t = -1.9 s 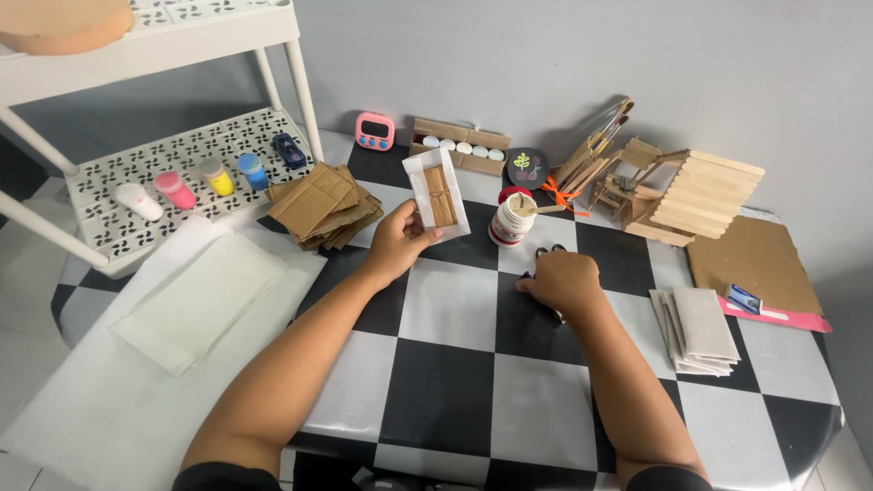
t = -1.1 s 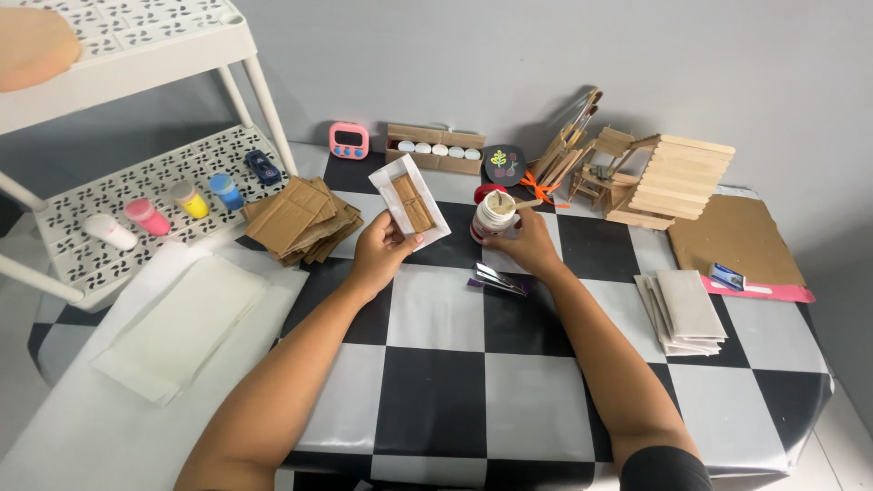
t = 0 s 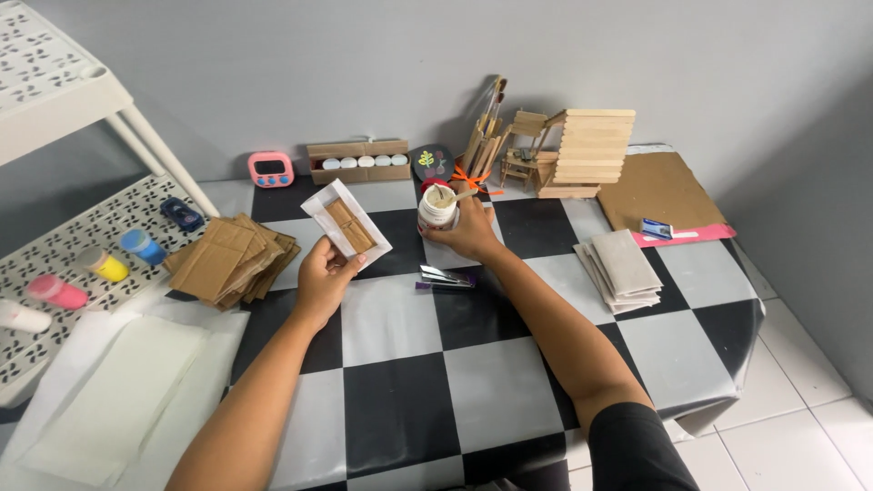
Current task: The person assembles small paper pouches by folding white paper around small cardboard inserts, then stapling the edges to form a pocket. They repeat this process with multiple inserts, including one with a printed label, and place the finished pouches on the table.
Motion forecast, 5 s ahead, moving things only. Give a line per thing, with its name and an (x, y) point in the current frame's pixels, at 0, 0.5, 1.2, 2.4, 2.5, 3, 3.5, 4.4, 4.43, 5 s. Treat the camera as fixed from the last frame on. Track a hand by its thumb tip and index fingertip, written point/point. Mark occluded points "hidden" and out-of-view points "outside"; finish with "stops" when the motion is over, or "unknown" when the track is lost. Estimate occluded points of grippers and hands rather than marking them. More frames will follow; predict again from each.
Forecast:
white paper pouch with cardboard insert: (346, 225) (375, 231) (596, 198) (356, 215) (356, 215) (378, 227) (384, 231) (385, 235) stops
white glue jar with red lid and stick: (436, 210) (658, 157) (644, 186) (637, 194) stops
small purple stapler: (445, 280) (445, 280) (445, 280) (425, 266) (418, 254) (425, 250) (425, 258) (410, 276) stops
left hand: (364, 256)/(350, 238) (386, 263)/(369, 242) (589, 226)/(577, 217) (370, 246)/(355, 227) (370, 246)/(348, 223) (388, 260)/(368, 231) (392, 264)/(377, 236) (399, 267)/(386, 254) (400, 266)/(386, 255) (406, 270)/(388, 252)
right hand: (421, 237)/(446, 190) (618, 173)/(672, 143) (619, 210)/(656, 178) (413, 283)/(428, 259) (405, 267)/(418, 246) (418, 258)/(413, 239) (415, 260)/(412, 246) (397, 281)/(404, 275) (395, 281)/(403, 274) (399, 283)/(409, 283)

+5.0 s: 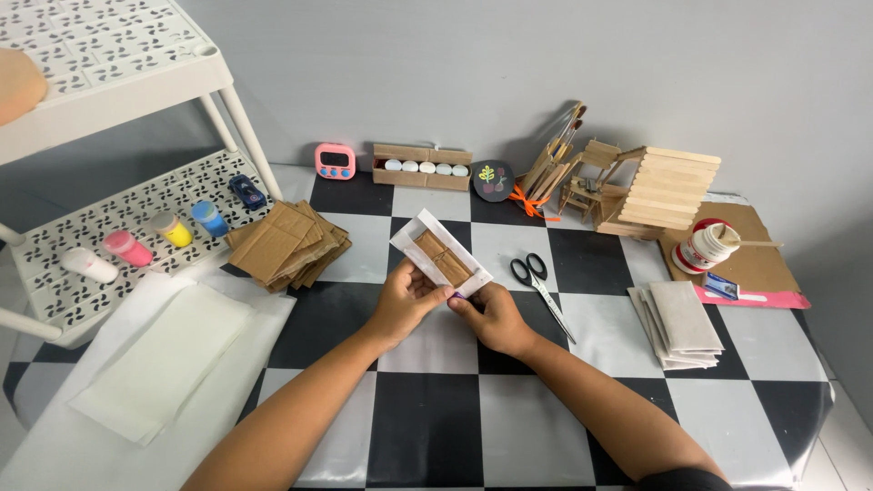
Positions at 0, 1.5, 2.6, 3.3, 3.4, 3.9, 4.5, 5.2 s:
white paper pouch with cardboard insert: (441, 255) (448, 303) (455, 311) (433, 244) (435, 245) (464, 266) (434, 248) (442, 257)
small purple stapler: (460, 296) (492, 276) (494, 278) (496, 258) stops
left hand: (459, 289)/(443, 266) (436, 274)/(435, 259) (438, 282)/(438, 270) (413, 274)/(411, 239) (416, 277)/(413, 243) (422, 256)/(439, 257) (445, 283)/(441, 256) (433, 296)/(436, 282)
right hand: (447, 299)/(455, 300) (468, 281)/(466, 276) (468, 276)/(470, 271) (494, 264)/(491, 230) (495, 262)/(490, 240) (477, 277)/(469, 281) (464, 287)/(459, 289) (464, 278)/(459, 277)

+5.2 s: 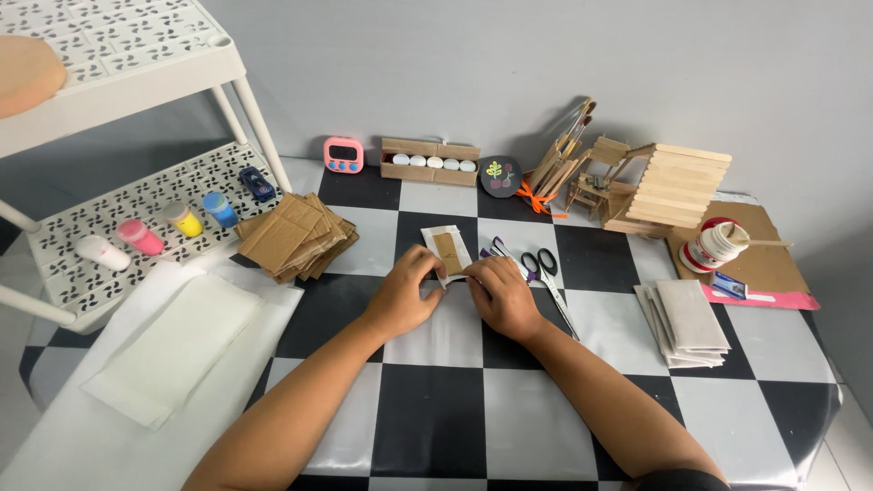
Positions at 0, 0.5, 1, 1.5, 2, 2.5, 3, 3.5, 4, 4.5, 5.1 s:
white paper pouch with cardboard insert: (447, 254) (447, 253) (450, 252) (451, 255) (455, 250) (456, 250) (466, 241) (462, 243) (443, 249) (424, 242) (436, 248)
small purple stapler: (503, 252) (503, 252) (503, 252) (503, 252) (503, 252) (503, 252) (503, 252) (503, 252) (503, 252) (484, 270) (464, 286)
left hand: (438, 292)/(441, 278) (440, 278)/(441, 275) (438, 273)/(444, 274) (435, 276)/(444, 262) (437, 281)/(416, 230) (447, 284)/(434, 242) (452, 279)/(445, 264) (446, 274)/(437, 257) (444, 282)/(445, 267) (445, 269)/(440, 263) (457, 279)/(448, 270)
right hand: (469, 275)/(464, 274) (476, 278)/(474, 270) (472, 277)/(470, 277) (467, 280)/(467, 281) (471, 280)/(472, 265) (476, 275)/(482, 256) (483, 267)/(489, 256) (479, 270)/(487, 259) (481, 268)/(484, 254) (476, 279)/(487, 257) (454, 291)/(455, 275)

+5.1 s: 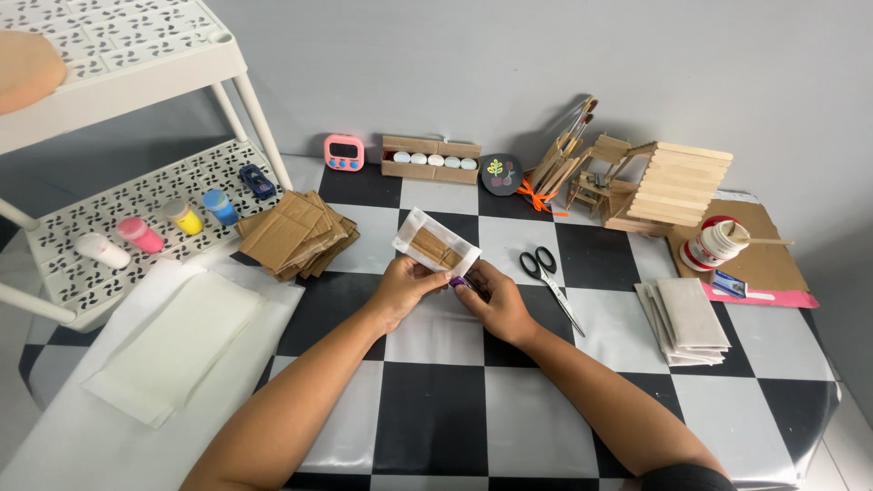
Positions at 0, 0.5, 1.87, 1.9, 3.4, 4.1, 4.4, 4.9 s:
small purple stapler: (465, 282) (465, 287) (496, 279) (496, 279) (488, 281) (485, 286) (486, 285) (464, 293)
left hand: (458, 276)/(449, 267) (459, 281)/(455, 275) (441, 259)/(434, 247) (442, 261)/(435, 248) (460, 275)/(444, 247) (470, 287)/(455, 269) (453, 263)/(438, 252) (468, 277)/(453, 269)
right hand: (455, 288)/(456, 272) (452, 291)/(451, 271) (473, 275)/(475, 263) (473, 274)/(476, 263) (470, 277)/(474, 267) (462, 281)/(471, 272) (466, 285)/(472, 274) (439, 297)/(445, 276)

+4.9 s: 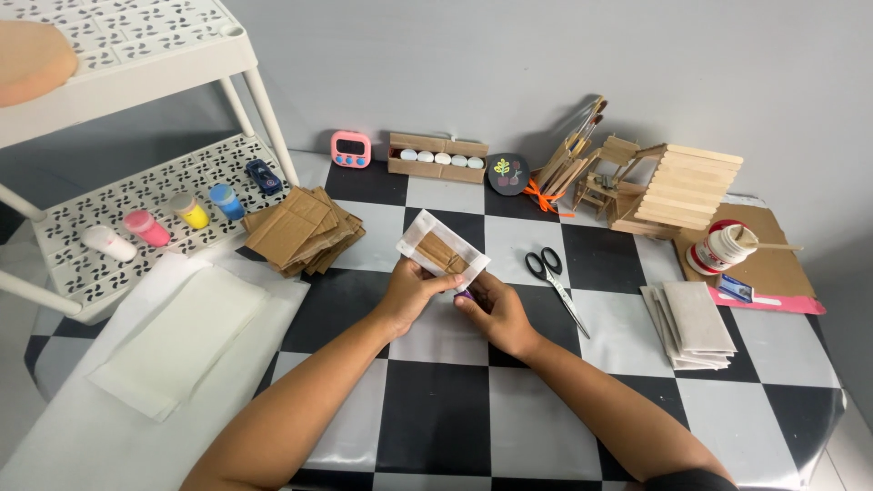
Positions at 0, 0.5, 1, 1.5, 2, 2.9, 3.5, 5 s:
white paper pouch with cardboard insert: (443, 251) (447, 262) (447, 263) (436, 245) (452, 250) (450, 247) (456, 248) (460, 244)
small purple stapler: (469, 293) (465, 300) (468, 299) (495, 279) (494, 281) (477, 284) (480, 281) (491, 262)
left hand: (474, 277)/(459, 268) (476, 285)/(466, 280) (467, 288)/(455, 277) (450, 265)/(444, 252) (473, 292)/(454, 245) (472, 276)/(456, 255) (463, 277)/(453, 243) (430, 258)/(421, 231)
right hand: (445, 296)/(450, 275) (442, 301)/(453, 294) (446, 298)/(448, 297) (472, 283)/(472, 270) (471, 283)/(473, 268) (466, 285)/(458, 268) (471, 282)/(465, 281) (490, 264)/(498, 249)

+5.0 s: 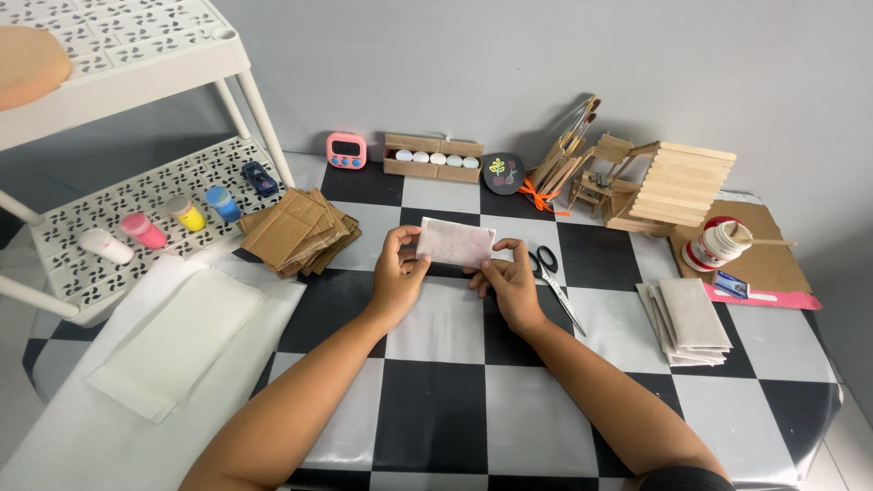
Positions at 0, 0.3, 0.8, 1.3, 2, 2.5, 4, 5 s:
white paper pouch with cardboard insert: (456, 243) (448, 238) (444, 238) (440, 271) (441, 299) (438, 321) (719, 323) (698, 338)
left hand: (426, 257)/(417, 230) (418, 253)/(412, 228) (401, 235)/(412, 243) (401, 236)/(416, 240) (406, 237)/(424, 247) (418, 244)/(433, 251) (720, 350)/(716, 294) (463, 262)/(472, 227)
right hand: (486, 263)/(494, 248) (490, 262)/(487, 246) (483, 267)/(476, 251) (483, 268)/(476, 255) (489, 265)/(476, 258) (450, 339)/(431, 292) (710, 348)/(722, 335) (520, 316)/(511, 304)

